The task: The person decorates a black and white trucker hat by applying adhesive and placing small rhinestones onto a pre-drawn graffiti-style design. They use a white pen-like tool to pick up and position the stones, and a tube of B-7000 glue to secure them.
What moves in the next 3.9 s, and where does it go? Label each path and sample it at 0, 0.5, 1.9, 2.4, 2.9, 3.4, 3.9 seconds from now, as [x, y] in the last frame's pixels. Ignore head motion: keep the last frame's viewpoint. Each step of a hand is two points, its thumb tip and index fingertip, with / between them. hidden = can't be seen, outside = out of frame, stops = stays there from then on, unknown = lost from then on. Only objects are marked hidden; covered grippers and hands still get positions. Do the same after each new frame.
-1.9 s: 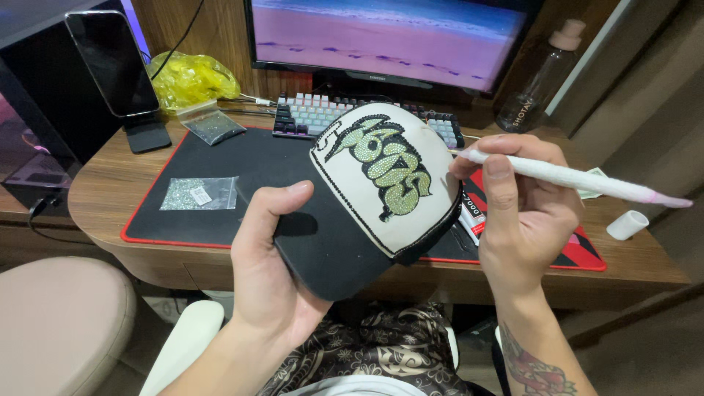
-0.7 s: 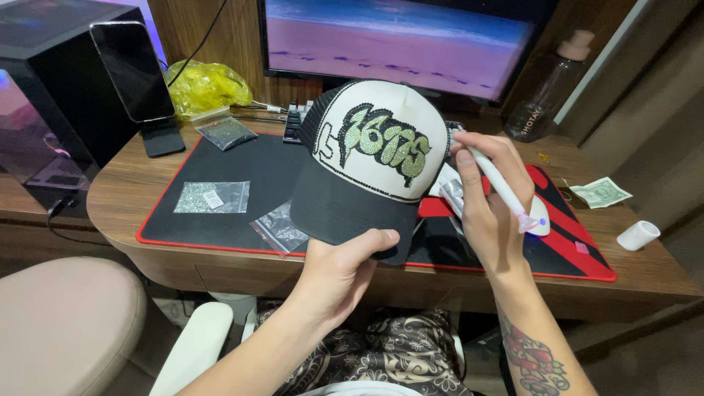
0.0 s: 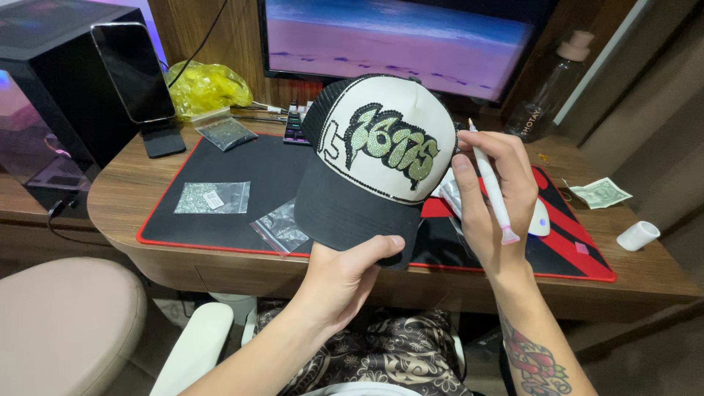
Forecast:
black and white trucker hat: [372, 167] [373, 162] [298, 146] [308, 154] [337, 169] [347, 175] [374, 200]
white rhinestone picker pen: [491, 184] [491, 183] [410, 227] [407, 220] [407, 220] hidden hidden
B-7000 glue tube: [451, 198] [451, 198] [451, 198] [451, 194] [494, 185] [616, 141] [672, 182]
left hand: [400, 241]/[385, 189] [400, 241]/[384, 188] [277, 149]/[287, 136] [281, 155]/[300, 139] [296, 171]/[322, 149] [307, 177]/[333, 161] [318, 190]/[355, 172]
right hand: [460, 155]/[461, 137] [459, 159]/[463, 137] [418, 223]/[413, 210] [451, 202]/[457, 177] [491, 175]/[494, 150] [571, 139]/[630, 94] [634, 188]/[613, 140]

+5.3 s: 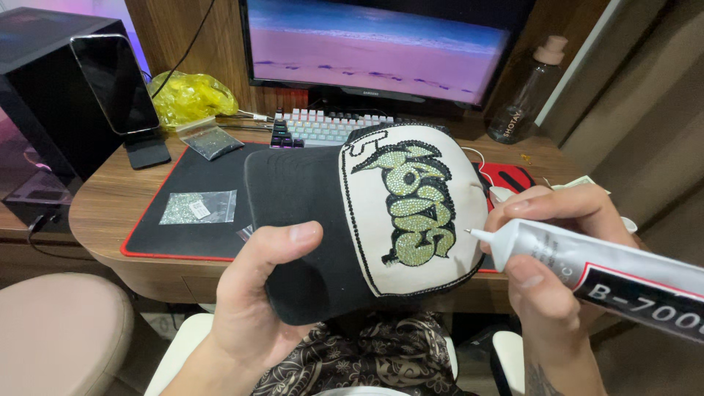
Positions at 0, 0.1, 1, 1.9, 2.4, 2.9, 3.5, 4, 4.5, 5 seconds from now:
left hand: [309, 234]/[360, 213] [311, 238]/[355, 203] [312, 246]/[359, 205] [312, 248]/[364, 216] [312, 248]/[366, 217] [313, 248]/[363, 210] [313, 249]/[364, 225] stops
right hand: [521, 260]/[531, 220] [509, 255]/[528, 220] [502, 256]/[527, 221] [499, 253]/[525, 222] [500, 251]/[523, 219] [502, 250]/[523, 218] [502, 251]/[523, 220] [504, 254]/[525, 222] stops

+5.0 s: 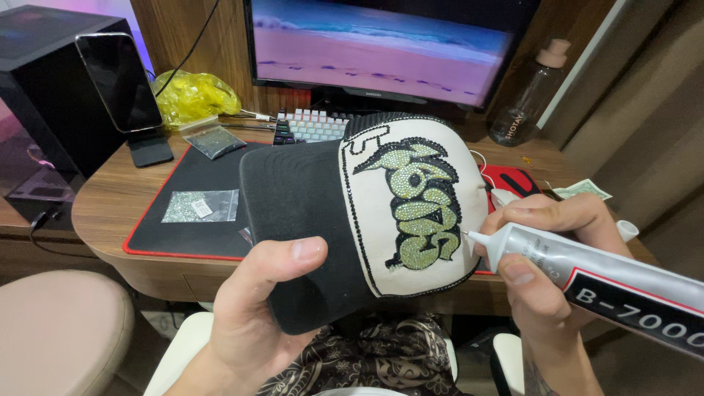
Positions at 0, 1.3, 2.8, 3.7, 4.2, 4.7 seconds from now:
black and white trucker hat: [363, 220] [361, 220] [360, 219] [359, 220] [359, 219] [350, 213]
left hand: [314, 248]/[364, 210] [310, 247]/[358, 209] [308, 246]/[359, 209] [308, 244]/[358, 201] [309, 243]/[359, 209] [296, 230]/[342, 190]
right hand: [509, 257]/[530, 226] [508, 263]/[528, 232] [510, 270]/[528, 240] [506, 275]/[517, 241] [501, 278]/[515, 242] [509, 307]/[496, 255]

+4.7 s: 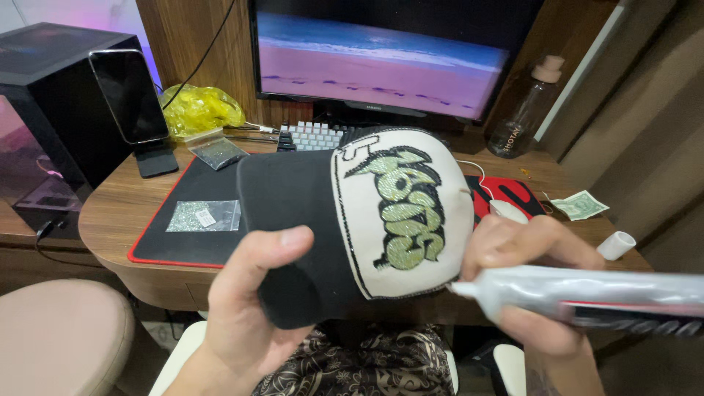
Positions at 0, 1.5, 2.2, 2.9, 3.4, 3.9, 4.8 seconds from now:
black and white trucker hat: [352, 222] [274, 172] [270, 175] [270, 172] [261, 169] stops
white rhinestone picker pen: hidden [387, 233] [387, 233] [387, 233] [411, 209] [405, 206] [387, 213]
B-7000 glue tube: [583, 299] [439, 199] [471, 190] [480, 234] [457, 218] stops
left hand: [300, 238]/[345, 201] [190, 161]/[225, 129] [189, 160]/[221, 132] [184, 158]/[222, 130] [169, 154]/[214, 126] [162, 153]/[203, 123] [172, 152]/[213, 127]
right hand: [504, 313]/[491, 263] [435, 221]/[440, 191] [457, 195]/[475, 186] [423, 216]/[412, 201] [407, 208]/[403, 201] [379, 212]/[381, 210] [366, 210]/[367, 214]

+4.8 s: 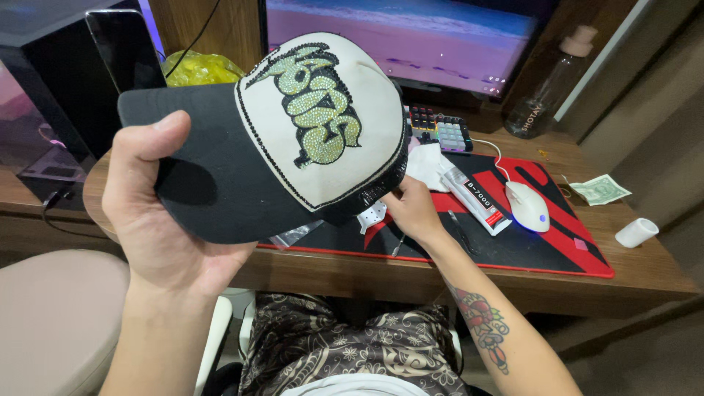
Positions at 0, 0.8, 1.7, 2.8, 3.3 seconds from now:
white rhinestone picker pen: [398, 192] [393, 217] [399, 214] [433, 213] [411, 206]
right hand: [377, 189]/[377, 193] [356, 243]/[367, 186] [363, 230]/[375, 173] [422, 207]/[422, 206] [396, 194]/[400, 193]

